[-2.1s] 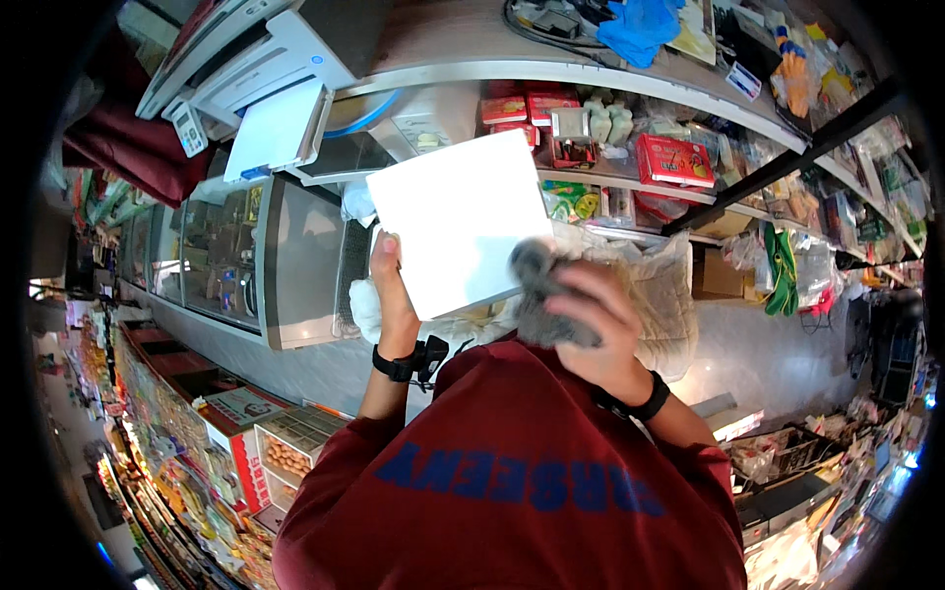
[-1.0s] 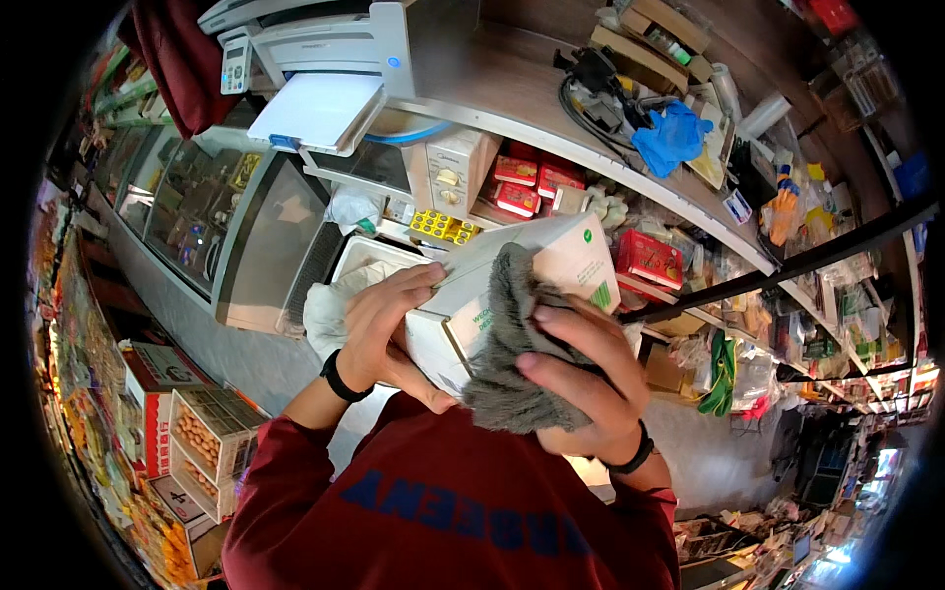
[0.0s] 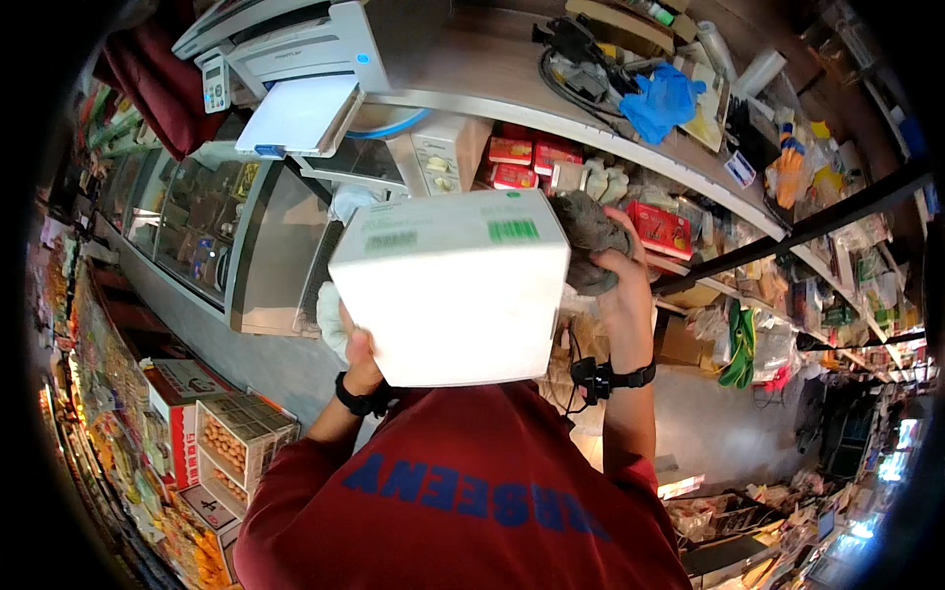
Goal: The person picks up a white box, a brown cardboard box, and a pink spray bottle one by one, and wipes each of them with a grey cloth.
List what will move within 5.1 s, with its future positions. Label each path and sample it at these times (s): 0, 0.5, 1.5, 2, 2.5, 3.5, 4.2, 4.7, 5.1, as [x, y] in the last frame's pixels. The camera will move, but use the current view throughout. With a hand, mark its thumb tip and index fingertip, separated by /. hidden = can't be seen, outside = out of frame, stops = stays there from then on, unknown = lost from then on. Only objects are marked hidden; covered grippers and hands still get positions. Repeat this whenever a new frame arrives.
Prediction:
white box with green print: [450, 288] [428, 276] [437, 247] [399, 195] [439, 40] [492, 7] outside outside outside
grey cloth: [588, 240] [507, 346] [539, 340] [543, 347] [534, 353] [585, 350] [541, 53] [525, 48] [557, 26]
left hand: [353, 331]/[381, 273] [338, 278]/[392, 253] [353, 251]/[398, 230] [320, 244]/[335, 205] [483, 86]/[384, 64] [496, 42]/[449, 21] [491, 65]/[451, 47] [495, 64]/[442, 33] [501, 60]/[445, 33]
right hand: [597, 260]/[600, 211] [528, 387]/[513, 351] [553, 364]/[548, 315] [555, 360]/[543, 317] [543, 362]/[531, 324] [587, 360]/[591, 327] [540, 33]/outside [523, 7]/outside outside

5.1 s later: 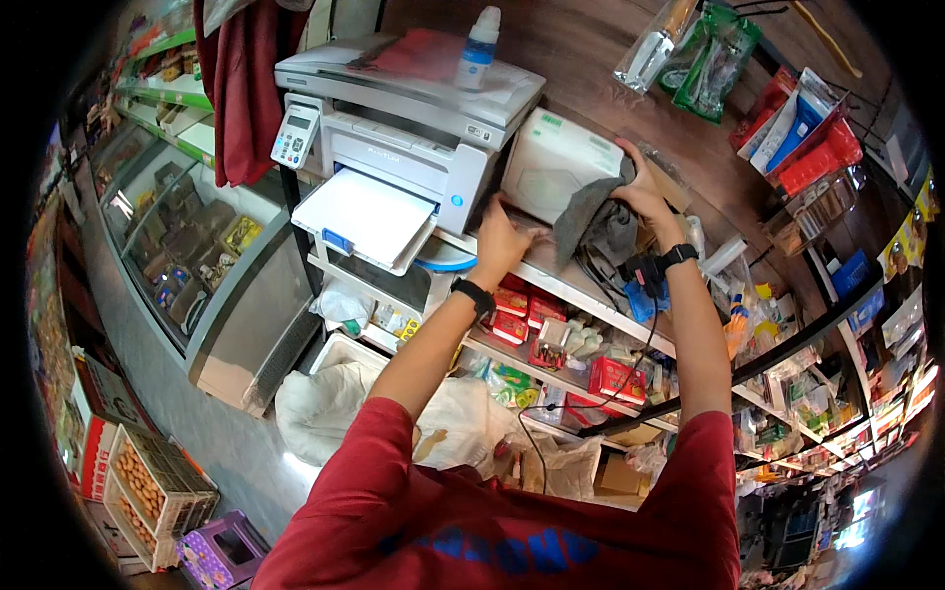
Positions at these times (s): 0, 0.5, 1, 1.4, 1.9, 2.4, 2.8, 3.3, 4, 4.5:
white box with green print: [561, 167] [581, 134] [562, 150] [560, 153] [554, 149] [571, 166] hidden hidden hidden hidden
grey cloth: [594, 215] [614, 189] [597, 190] [599, 199] [600, 199] [662, 357] [645, 509] [584, 547] [583, 571] [578, 547]
left hand: [543, 232]/[505, 193] [534, 220]/[516, 199] [524, 221]/[515, 206] [554, 226]/[546, 210] [543, 192]/[517, 151] [578, 246]/[580, 233] [455, 397]/[446, 385] [387, 438]/[359, 428] [389, 440]/[375, 436] [385, 443]/[375, 441]
right hand: [606, 191]/[614, 141] [636, 159]/[650, 129] [615, 165]/[607, 129] [608, 161]/[592, 128] [604, 158]/[598, 132] [704, 348]/[697, 323] [657, 504]/[656, 497] [611, 553]/[612, 548] [607, 580]/[613, 571] [601, 559]/[608, 549]

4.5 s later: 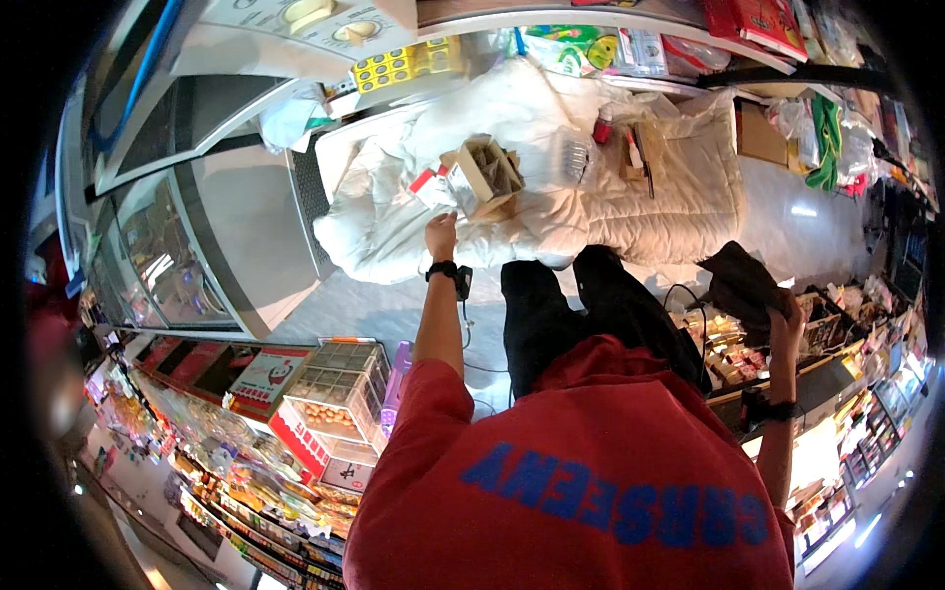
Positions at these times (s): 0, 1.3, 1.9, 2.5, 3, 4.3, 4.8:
grey cloth: [741, 285] [697, 241] [551, 394] [563, 476] [596, 440] [620, 374] [642, 403]
brown cardboard box: [484, 177] [416, 294] [492, 304] [506, 243] [527, 280] [526, 387] [488, 496]
left hand: [454, 210]/[445, 211] [374, 348]/[377, 319] [457, 351]/[439, 308] [448, 313]/[410, 268] [466, 331]/[436, 265] [453, 396]/[484, 373] [443, 523]/[514, 552]
right hand: [770, 311]/[777, 291] [736, 277]/[728, 216] [581, 429]/[490, 460] [623, 469]/[534, 525] [622, 419]/[529, 489] [691, 378]/[645, 373] [693, 439]/[659, 402]

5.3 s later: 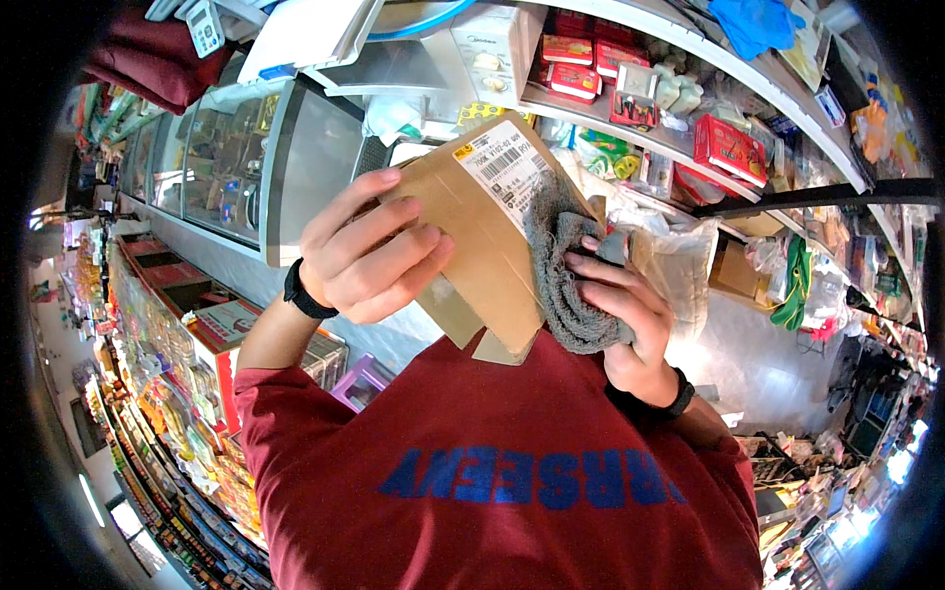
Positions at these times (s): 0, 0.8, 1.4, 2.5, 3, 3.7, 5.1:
grey cloth: [573, 268] [627, 162] [531, 221] [639, 288] [673, 290] [668, 273] [668, 386]
brown cardboard box: [480, 236] [504, 276] [389, 194] hidden hidden hidden hidden
left hand: [425, 241]/[434, 242] [410, 247]/[400, 225] [346, 216]/[339, 211] unknown
right hand: [608, 324]/[581, 289] [659, 171]/[651, 122] [548, 227]/[539, 175] [660, 279]/[648, 254] [698, 286]/[685, 259] [696, 262]/[675, 245] [684, 395]/[681, 380]

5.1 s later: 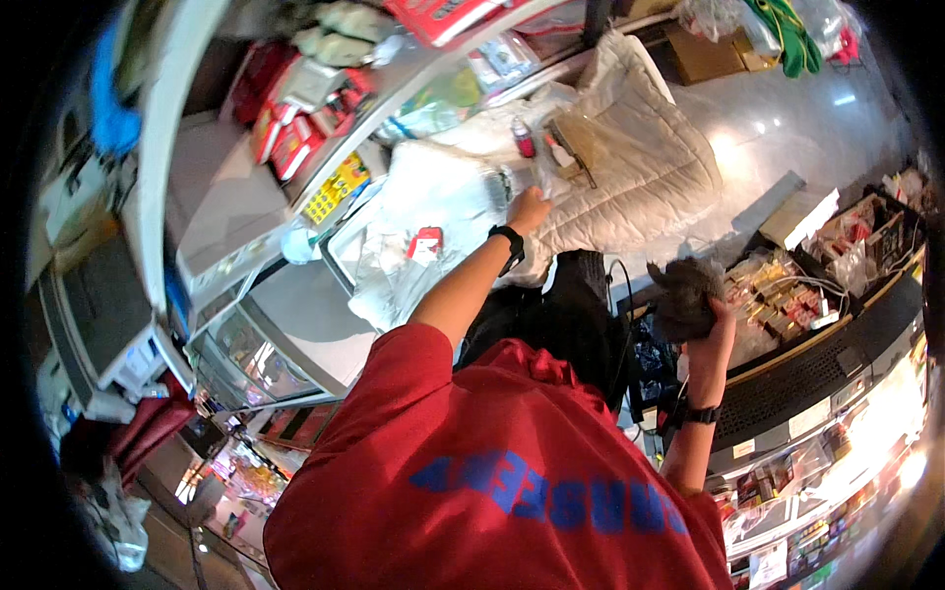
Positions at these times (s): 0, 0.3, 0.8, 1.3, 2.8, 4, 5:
grey cloth: [685, 298] [677, 317] [663, 297] [669, 282] [660, 264] [663, 247] [415, 321]
dark pink bottle with pale cap: [523, 139] [523, 139] [523, 139] [523, 139] [534, 132] [543, 151] [385, 318]
small white and pink bottle with red nozzle: [558, 150] [558, 150] hidden hidden [553, 143] [527, 139] [380, 371]
left hand: [553, 200]/[542, 195] [565, 156]/[542, 152] [583, 152]/[539, 150] [581, 157]/[540, 147] [558, 151]/[546, 150] [544, 148]/[534, 148] [435, 338]/[390, 299]
right hand: [712, 300]/[702, 275] [701, 317]/[695, 299] [686, 302]/[682, 286] [685, 289]/[683, 277] [676, 267]/[674, 258] [677, 246]/[674, 237] [393, 338]/[414, 310]

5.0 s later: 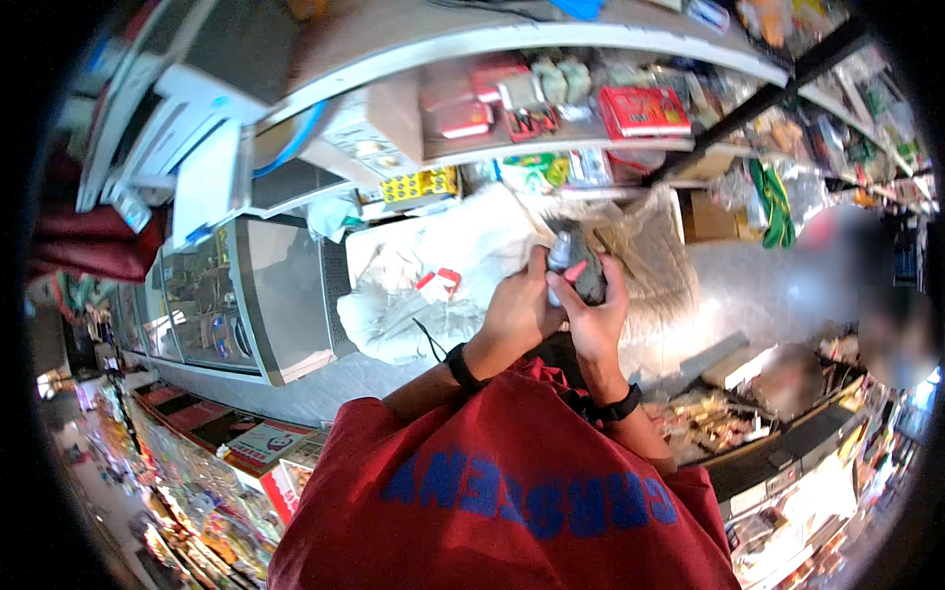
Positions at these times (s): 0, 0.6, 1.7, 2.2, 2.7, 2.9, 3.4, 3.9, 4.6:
grey cloth: [583, 268] [542, 265] [513, 248] [528, 256] [523, 262] [539, 250] [513, 256] [509, 254] [511, 264]
dark pink bottle with pale cap: [558, 258] [460, 302] [463, 299] [472, 283] [451, 294] [446, 291] [468, 278] [474, 286] [464, 300]
small white and pink bottle with red nozzle: [565, 283] [524, 282] [507, 272] [503, 276] [499, 263] [485, 249] [516, 233] [520, 230] [535, 225]
left hand: [563, 301]/[545, 255] [494, 284]/[496, 276] [495, 274]/[490, 276] [512, 291]/[496, 273] [485, 274]/[479, 280] [475, 264]/[473, 272] [504, 258]/[498, 262] [508, 265]/[504, 268] [462, 264]/[483, 255]
right hand: [556, 276]/[580, 263] [534, 251]/[549, 232] [530, 240]/[521, 220] [530, 230]/[527, 229] [550, 215]/[531, 214] [573, 211]/[547, 204] [523, 243]/[516, 225] [521, 244]/[514, 229] [549, 218]/[538, 201]

